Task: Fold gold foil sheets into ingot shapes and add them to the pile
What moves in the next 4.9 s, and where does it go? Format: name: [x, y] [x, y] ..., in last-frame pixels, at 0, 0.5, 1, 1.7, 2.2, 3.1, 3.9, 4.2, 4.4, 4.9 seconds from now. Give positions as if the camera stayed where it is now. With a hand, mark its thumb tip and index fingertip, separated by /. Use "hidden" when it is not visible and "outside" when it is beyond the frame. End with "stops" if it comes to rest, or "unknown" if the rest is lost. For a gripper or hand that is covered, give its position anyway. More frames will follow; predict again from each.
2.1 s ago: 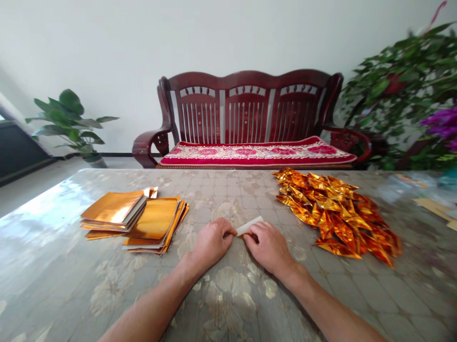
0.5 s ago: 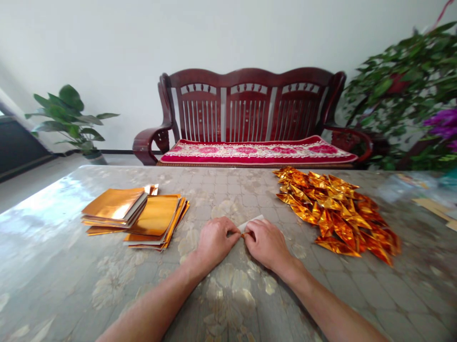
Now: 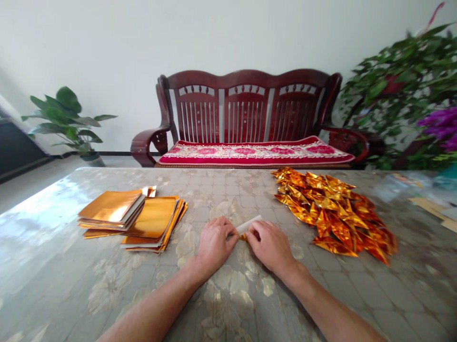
folded gold foil sheet: [243, 229] [243, 230] [242, 229] [242, 230] [242, 230] [245, 229] [254, 231] stops
left hand: [237, 234]/[236, 238] [237, 233]/[235, 237] [235, 234]/[235, 237] [236, 235]/[234, 237] [232, 230]/[231, 232] [241, 245]/[247, 240] [250, 254]/[252, 257] [254, 241]/[252, 243] [255, 242]/[255, 235] [254, 247]/[254, 239]
right hand: [252, 230]/[253, 238] [251, 231]/[253, 238] [251, 231]/[253, 238] [252, 231]/[254, 238] [251, 230]/[253, 233] [252, 228]/[253, 231] [272, 219]/[275, 226] [260, 220]/[265, 221] [259, 220]/[264, 221] [259, 222]/[260, 219]

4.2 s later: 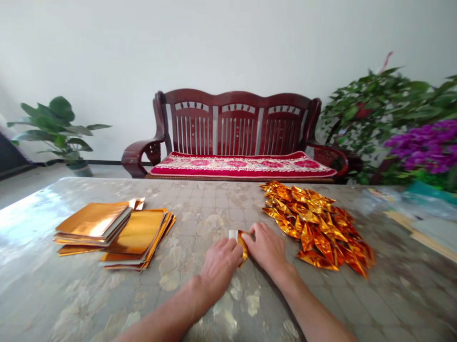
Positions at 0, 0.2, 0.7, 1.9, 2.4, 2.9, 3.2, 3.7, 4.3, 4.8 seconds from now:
folded gold foil sheet: [242, 244] [242, 246] [242, 247] [243, 255] stops
left hand: [241, 256]/[239, 258] [242, 257]/[242, 249] [241, 262]/[241, 254] [243, 273]/[244, 257] [243, 273]/[245, 257] [244, 272]/[245, 257] [244, 273]/[245, 257] [244, 273]/[241, 256] stops
right hand: [247, 233]/[252, 234] [247, 234]/[251, 235] [247, 235]/[248, 232] [247, 241]/[245, 245] [245, 242]/[241, 246] [245, 243]/[242, 249] [245, 242]/[242, 247] [243, 244]/[242, 250] [243, 245]/[241, 250] [246, 245]/[241, 250]

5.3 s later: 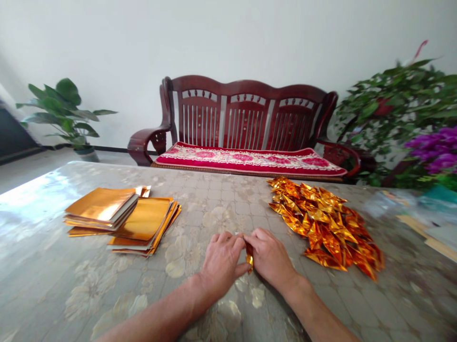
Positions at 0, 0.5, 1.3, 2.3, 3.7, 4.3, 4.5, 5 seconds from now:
left hand: [248, 265]/[245, 249] [246, 262]/[245, 243] [249, 262]/[251, 243] [249, 263]/[250, 245] stops
right hand: [252, 242]/[246, 249] [253, 243]/[245, 245] [253, 243]/[244, 242] [260, 244]/[256, 254] [260, 244]/[252, 245] [260, 245]/[259, 252] [261, 245]/[258, 252] [253, 241]/[245, 244]

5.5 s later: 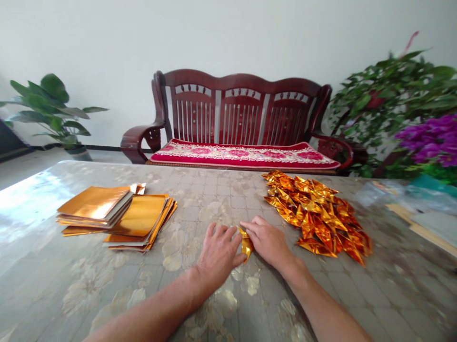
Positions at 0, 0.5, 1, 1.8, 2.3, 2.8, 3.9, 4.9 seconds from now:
folded gold foil sheet: [246, 244] [246, 245] [244, 240] [236, 234] [236, 235] [236, 237] [237, 240] [236, 230]
left hand: [245, 254]/[243, 238] [244, 254]/[244, 240] [249, 260]/[246, 261] [225, 255]/[236, 244] [228, 234]/[229, 226] [228, 234]/[225, 232] [230, 239]/[227, 240] [229, 232]/[228, 230]
right hand: [248, 228]/[240, 226] [250, 230]/[246, 219] [250, 233]/[239, 235] [247, 234]/[243, 225] [248, 234]/[242, 224] [247, 233]/[245, 228] [243, 235]/[245, 234] [247, 229]/[245, 235]

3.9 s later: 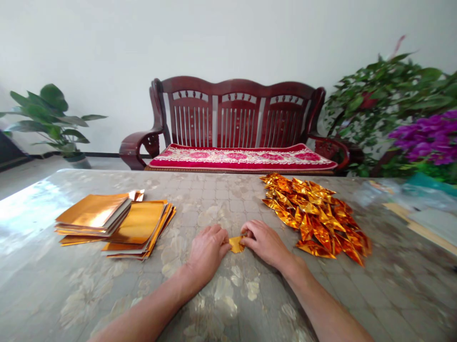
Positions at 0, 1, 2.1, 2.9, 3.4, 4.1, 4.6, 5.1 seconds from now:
folded gold foil sheet: [236, 244] [235, 234] [234, 231] [231, 227] [222, 237] [231, 254] stops
left hand: [229, 244]/[226, 244] [228, 236]/[227, 235] [225, 228]/[225, 228] [226, 226]/[219, 234] [222, 222]/[220, 235] [231, 234]/[230, 242] [229, 230]/[225, 244] [229, 234]/[229, 242]
right hand: [243, 239]/[244, 238] [246, 233]/[244, 239] [245, 230]/[241, 232] [243, 233]/[243, 242] [222, 252]/[225, 253] [236, 233]/[232, 236] [232, 242]/[228, 238] [232, 236]/[232, 241]

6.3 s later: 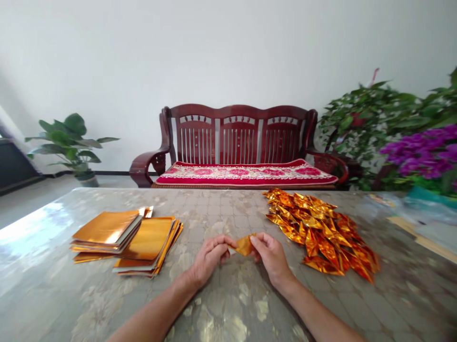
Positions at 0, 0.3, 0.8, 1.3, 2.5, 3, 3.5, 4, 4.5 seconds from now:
left hand: [228, 246]/[237, 250] [235, 249]/[239, 249] [231, 243]/[230, 243] [227, 242]/[223, 237] [226, 243]/[228, 244] [225, 243]/[229, 242] [227, 245]/[233, 246] [229, 245]/[234, 247] [232, 249]/[239, 251]
right hand: [250, 235]/[253, 244] [250, 235]/[253, 245] [249, 238]/[252, 243] [248, 241]/[244, 250] [251, 244]/[246, 244] [251, 245]/[244, 242] [252, 245]/[240, 238] [249, 251]/[243, 253] [249, 250]/[242, 252]

